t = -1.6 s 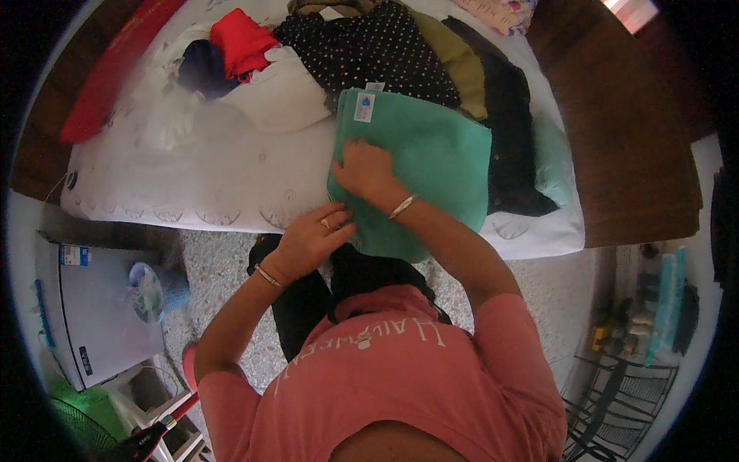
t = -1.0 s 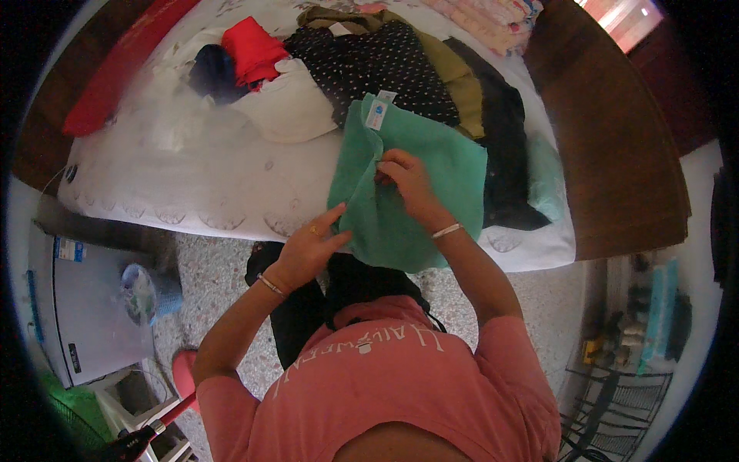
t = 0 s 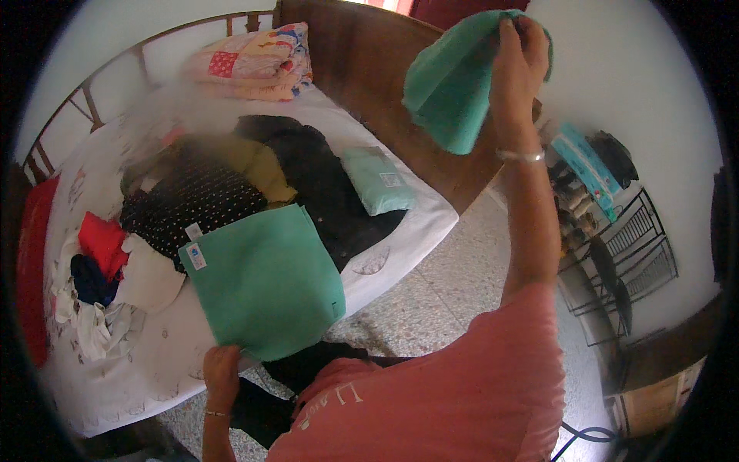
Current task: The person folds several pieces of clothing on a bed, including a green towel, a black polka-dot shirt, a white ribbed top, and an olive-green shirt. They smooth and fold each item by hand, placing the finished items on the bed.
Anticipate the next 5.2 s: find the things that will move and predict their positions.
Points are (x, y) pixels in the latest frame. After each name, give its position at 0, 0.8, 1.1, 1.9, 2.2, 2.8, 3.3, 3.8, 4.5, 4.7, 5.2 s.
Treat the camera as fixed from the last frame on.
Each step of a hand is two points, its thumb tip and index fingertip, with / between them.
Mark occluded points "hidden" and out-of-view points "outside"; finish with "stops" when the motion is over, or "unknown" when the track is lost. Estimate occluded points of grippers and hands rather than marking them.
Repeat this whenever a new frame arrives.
small green towel: (460, 81) (484, 94) (495, 102) stops
left hand: (233, 358)/(236, 350) (228, 360)/(230, 355) (230, 358)/(232, 352) (233, 360)/(233, 353) (232, 360)/(231, 350) (220, 376)/(222, 367) (204, 323)/(201, 316) (213, 314)/(204, 307) (237, 344)/(222, 307) (214, 337)/(193, 306) (232, 356)/(234, 328)
right hand: (512, 23)/(507, 20) (483, 52)/(493, 54) (495, 55)/(504, 59) (446, 84)/(442, 60) (288, 361)/(261, 325) (356, 320)/(337, 313) (333, 275)/(336, 269) (332, 275)/(337, 267) (339, 312)/(315, 287) (342, 307)/(313, 285) (345, 300)/(314, 281)

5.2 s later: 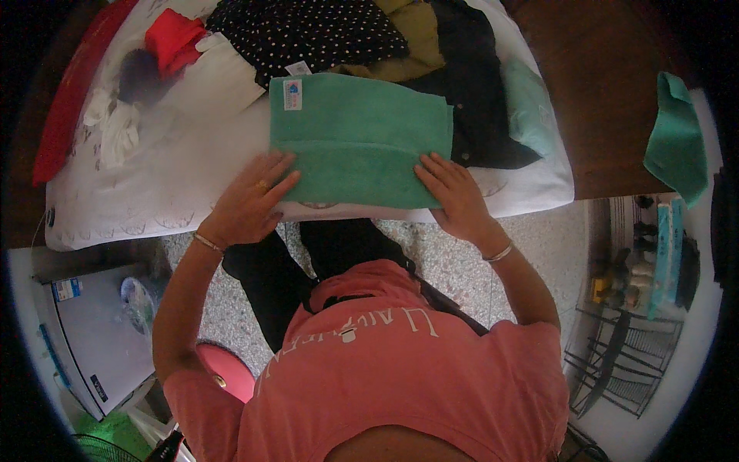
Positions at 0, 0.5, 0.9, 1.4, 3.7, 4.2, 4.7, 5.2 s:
green towel with label: (360, 142) (361, 164) (365, 144) (364, 145) (536, 111) (537, 111) (544, 110) (566, 113)
left hand: (275, 205)/(295, 174) (267, 209)/(280, 187) (277, 123)/(270, 122) (345, 171)/(341, 120) (365, 181)/(369, 170) (328, 204)/(332, 194) (321, 210)/(325, 202) (282, 186)/(280, 175)
right hand: (436, 205)/(419, 166) (456, 215)/(443, 192) (447, 139)/(451, 131) (382, 163)/(391, 121) (560, 114)/(560, 114) (563, 108)/(560, 103) (509, 111)/(514, 87) (535, 112)/(539, 90)

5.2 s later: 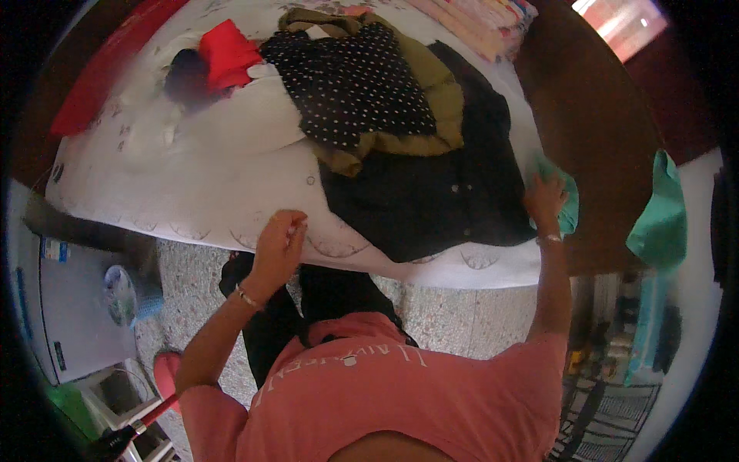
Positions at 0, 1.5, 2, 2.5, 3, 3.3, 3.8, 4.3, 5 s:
black polka-dot shirt: (356, 87) (391, 171) (386, 167) (368, 168) (351, 170) stops
left hand: (301, 229)/(301, 219) (305, 195)/(291, 170) (318, 200)/(317, 177) (283, 222)/(282, 215) (265, 379)/(265, 378) (282, 383)/(284, 384) (282, 374)/(284, 375) (265, 361)/(268, 362) (231, 345)/(234, 347)
right hand: (532, 194)/(538, 174) (460, 225)/(464, 216) (415, 228)/(439, 195) (402, 246)/(406, 206) (295, 216)/(284, 180) (213, 211)/(200, 192) (226, 201)/(214, 186) (231, 194)/(217, 182) (231, 195)/(216, 184)

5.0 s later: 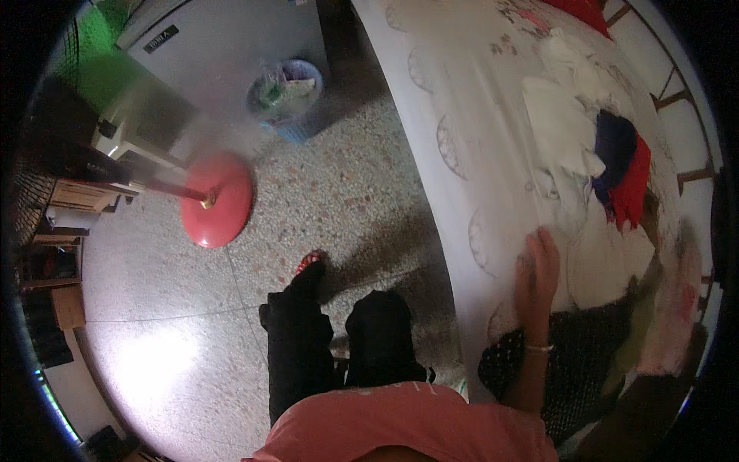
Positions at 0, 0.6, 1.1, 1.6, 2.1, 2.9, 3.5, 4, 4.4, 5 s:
black polka-dot shirt: (566, 364) (566, 364) (545, 330) (545, 332) (554, 397) (516, 383) (489, 384) outside outside (396, 374)
left hand: (309, 257)/(308, 260) (258, 362)/(257, 361) (344, 323)/(351, 319) (460, 376)/(465, 369) (465, 388)/(480, 373) (452, 364)/(468, 336) unknown
right hand: (525, 261)/(532, 238) (525, 285)/(541, 267) (583, 384)/(591, 387) (584, 387)/(592, 385) (610, 411)/(614, 403) (642, 388)/(640, 372) (646, 340)/(642, 312) outside/(465, 445) (469, 448)/(472, 390) (555, 398)/(523, 301)

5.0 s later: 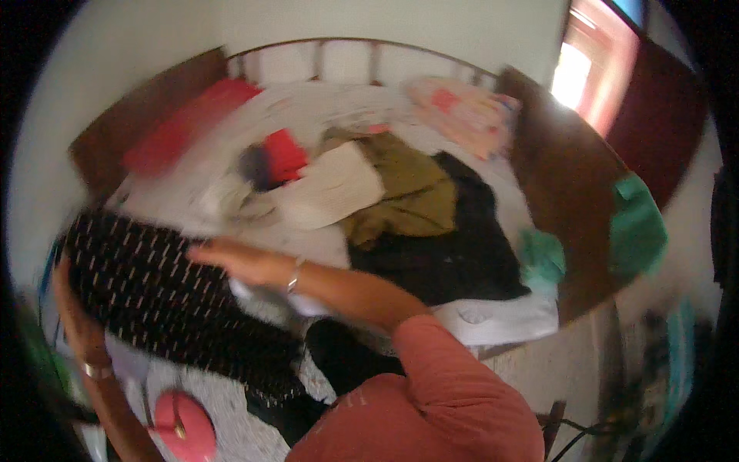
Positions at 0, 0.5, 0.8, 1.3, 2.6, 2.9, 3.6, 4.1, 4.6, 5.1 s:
black polka-dot shirt: (173, 300) (191, 291) (196, 295) (200, 299) (195, 277) (193, 274) (185, 269) (174, 280) (176, 318) (268, 406)
left hand: (66, 265)/(72, 240) (96, 287)/(85, 243) (87, 273)/(95, 237) (98, 260)/(118, 245) (100, 228)/(117, 218) (95, 221)/(113, 222) (87, 213)/(106, 217) (80, 242)/(96, 241) (117, 312)/(127, 310) outside
right hand: (195, 249)/(195, 254) (197, 269)/(188, 278) (203, 268)/(193, 273) (208, 272)/(194, 270) (226, 229)/(212, 237) (215, 225)/(201, 234) (197, 162)/(184, 172) (182, 172)/(172, 180) (235, 193)/(227, 196) (345, 363)/(332, 353)

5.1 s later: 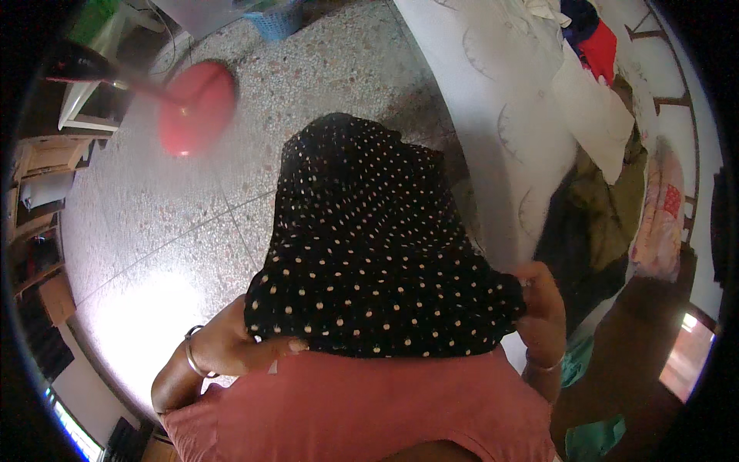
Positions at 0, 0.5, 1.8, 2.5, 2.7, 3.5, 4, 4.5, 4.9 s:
black polka-dot shirt: (375, 248) (370, 251) (361, 185) (397, 44) (427, 55) (377, 220) (359, 194) (342, 186) (384, 187)
left hand: (294, 342)/(300, 332) (290, 351)/(293, 303) (312, 238)/(324, 208) outside (279, 21)/outside (289, 236)/(297, 205) (280, 172)/(295, 176) (272, 167)/(285, 163) (319, 142)/(339, 134)
right hand: (516, 319)/(506, 280) (494, 326)/(492, 316) (385, 243)/(386, 192) (524, 35)/outside (545, 83)/(549, 28) (462, 227)/(455, 194) (407, 164)/(419, 149) (382, 149)/(383, 139) (440, 168)/(428, 143)

